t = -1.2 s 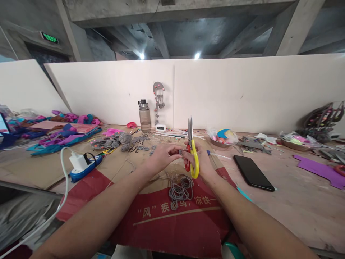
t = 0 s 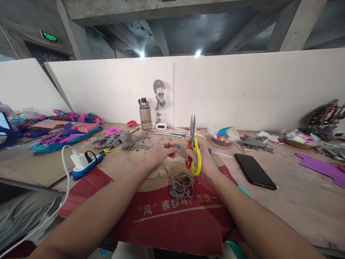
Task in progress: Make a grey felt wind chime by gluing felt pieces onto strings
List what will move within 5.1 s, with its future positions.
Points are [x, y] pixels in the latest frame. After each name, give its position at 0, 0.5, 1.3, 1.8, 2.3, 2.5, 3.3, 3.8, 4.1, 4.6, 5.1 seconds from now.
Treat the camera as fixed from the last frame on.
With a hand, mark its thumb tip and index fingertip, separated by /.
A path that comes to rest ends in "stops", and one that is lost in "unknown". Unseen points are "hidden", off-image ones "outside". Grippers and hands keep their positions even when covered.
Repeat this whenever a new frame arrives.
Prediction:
scissors with yellow and red handles: [194, 146] [183, 150] [181, 150] [181, 150] [182, 150] [182, 150] [188, 145] [189, 145] [188, 146] [183, 149] [187, 147]
small grey felt piece: [177, 147] [170, 137] [169, 139] [169, 139] [169, 138] [168, 139] [172, 138] [172, 138] [173, 139] [171, 138] [174, 138]
left hand: [180, 149]/[177, 150] [171, 140]/[170, 141] [174, 143]/[174, 142] [173, 143]/[172, 143] [173, 143]/[172, 142] [174, 143]/[171, 143] [174, 141]/[174, 137] [174, 140]/[171, 136] stops
right hand: [186, 151]/[188, 142] [180, 152]/[182, 143] [179, 153]/[183, 145] [179, 153]/[182, 145] [179, 152]/[182, 145] [179, 153]/[183, 145] [181, 144]/[183, 144] [182, 145]/[184, 144] [181, 147]/[182, 145] [178, 152]/[182, 142] [181, 148]/[187, 139]

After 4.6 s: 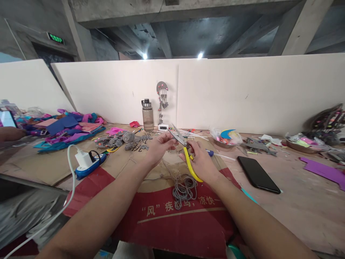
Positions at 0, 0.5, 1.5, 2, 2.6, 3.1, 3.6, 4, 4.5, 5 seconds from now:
scissors with yellow and red handles: [187, 150] [191, 148] [189, 153] [185, 162] [185, 167] stops
small grey felt piece: [175, 140] [178, 140] [168, 162] stops
left hand: [177, 141]/[175, 141] [178, 142]/[175, 139] [170, 142]/[169, 145] [175, 141]/[175, 147] [182, 149]/[180, 153] [182, 157]/[181, 159] [180, 159]/[179, 161] [181, 158]/[179, 159] [184, 149]/[181, 155] [184, 149]/[182, 153]
right hand: [182, 154]/[185, 144] [185, 150]/[190, 141] [186, 154]/[189, 149] [188, 165]/[190, 157] [185, 150]/[183, 149] [185, 154]/[181, 156] [184, 159]/[178, 158] [185, 158]/[182, 158] [187, 147]/[189, 151] [186, 148]/[184, 148]

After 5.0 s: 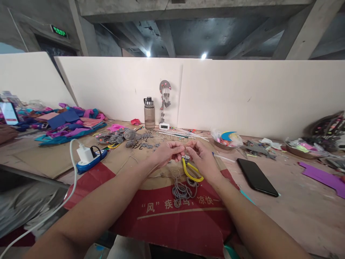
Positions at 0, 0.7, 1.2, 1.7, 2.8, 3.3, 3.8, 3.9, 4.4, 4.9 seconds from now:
scissors with yellow and red handles: [188, 165] [188, 165] [188, 165] [188, 165] [185, 159] [220, 144] [241, 183] [237, 183] [236, 185] [246, 187]
small grey felt piece: [168, 161] [168, 161] [168, 161] [168, 161] [168, 161] [168, 161] [168, 161] [168, 161] [171, 157] [179, 148]
left hand: [185, 148]/[183, 153] [187, 150]/[187, 151] [186, 149]/[183, 153] [195, 167]/[193, 176] [145, 115]/[148, 121] [162, 126]/[161, 131] [168, 160]/[168, 158] [167, 162]/[167, 160] [171, 158]/[172, 157] [179, 148]/[178, 141]
right hand: [188, 148]/[186, 148] [191, 146]/[191, 150] [186, 149]/[188, 152] [194, 142]/[189, 150] [192, 166]/[193, 159] [220, 152]/[226, 145] [244, 188]/[249, 186] [241, 188]/[245, 186] [240, 187]/[244, 186] [181, 155]/[180, 140]

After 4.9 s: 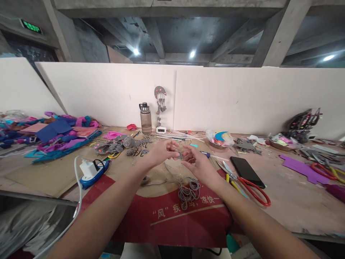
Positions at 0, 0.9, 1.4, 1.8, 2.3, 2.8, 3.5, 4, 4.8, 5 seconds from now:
small grey felt piece: [181, 155] [170, 146] [171, 151] [172, 150] [171, 150] [171, 150] [170, 143] [159, 143] [154, 145] [155, 144]
left hand: [181, 156]/[179, 148] [169, 142]/[168, 148] [170, 148]/[172, 152] [170, 145]/[170, 153] [170, 148]/[170, 153] [169, 147]/[167, 153] [152, 143]/[153, 145] [156, 153]/[159, 153] [157, 154]/[159, 153] [153, 149]/[156, 148]
right hand: [184, 162]/[181, 148] [170, 148]/[170, 143] [168, 154]/[168, 148] [170, 153]/[170, 148] [170, 154]/[169, 147] [169, 153]/[169, 147] [169, 146]/[170, 143] [160, 146]/[159, 143] [156, 147]/[154, 146] [156, 147]/[154, 146]

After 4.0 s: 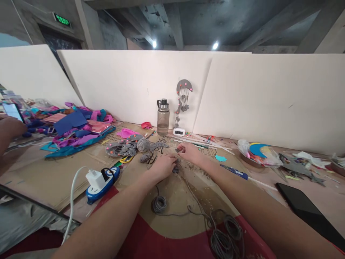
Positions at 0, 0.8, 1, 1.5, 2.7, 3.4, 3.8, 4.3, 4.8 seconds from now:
small grey felt piece: [178, 150] [171, 150] [172, 150] [172, 149] [169, 152] [172, 147] [165, 154] [158, 155] [173, 162]
left hand: [175, 163]/[178, 163] [176, 165]/[178, 163] [171, 158]/[175, 156] [173, 163]/[174, 160] [174, 165]/[177, 161] [164, 149]/[169, 147] [151, 145]/[153, 146] [149, 148]/[149, 150] [146, 164]/[144, 158]
right hand: [180, 154]/[178, 150] [173, 153]/[171, 151] [173, 153]/[171, 151] [174, 152]/[172, 151] [171, 154]/[169, 151] [172, 150]/[172, 147] [166, 155]/[164, 155] [160, 155]/[158, 156] [174, 165]/[173, 165]

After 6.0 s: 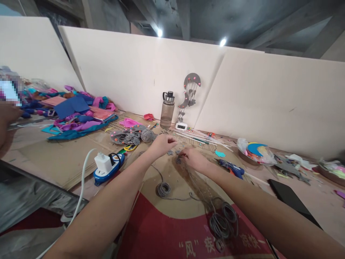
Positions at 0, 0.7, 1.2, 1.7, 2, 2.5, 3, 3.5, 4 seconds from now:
small grey felt piece: [180, 156] [182, 149] [183, 147] stops
left hand: [176, 143]/[176, 145] [186, 145]/[183, 151] [185, 147]/[182, 149] [185, 146]/[182, 148] [184, 145]/[182, 146] [185, 151]/[187, 143] [186, 149]/[185, 141] [184, 149]/[184, 141] [183, 146]/[183, 142]
right hand: [184, 157]/[179, 158] [183, 149]/[185, 147] [188, 143]/[186, 147] [184, 148]/[185, 153] [186, 145]/[185, 151] [187, 146]/[188, 146] [187, 147]/[188, 146] [188, 143]/[187, 147] [184, 144]/[185, 148]

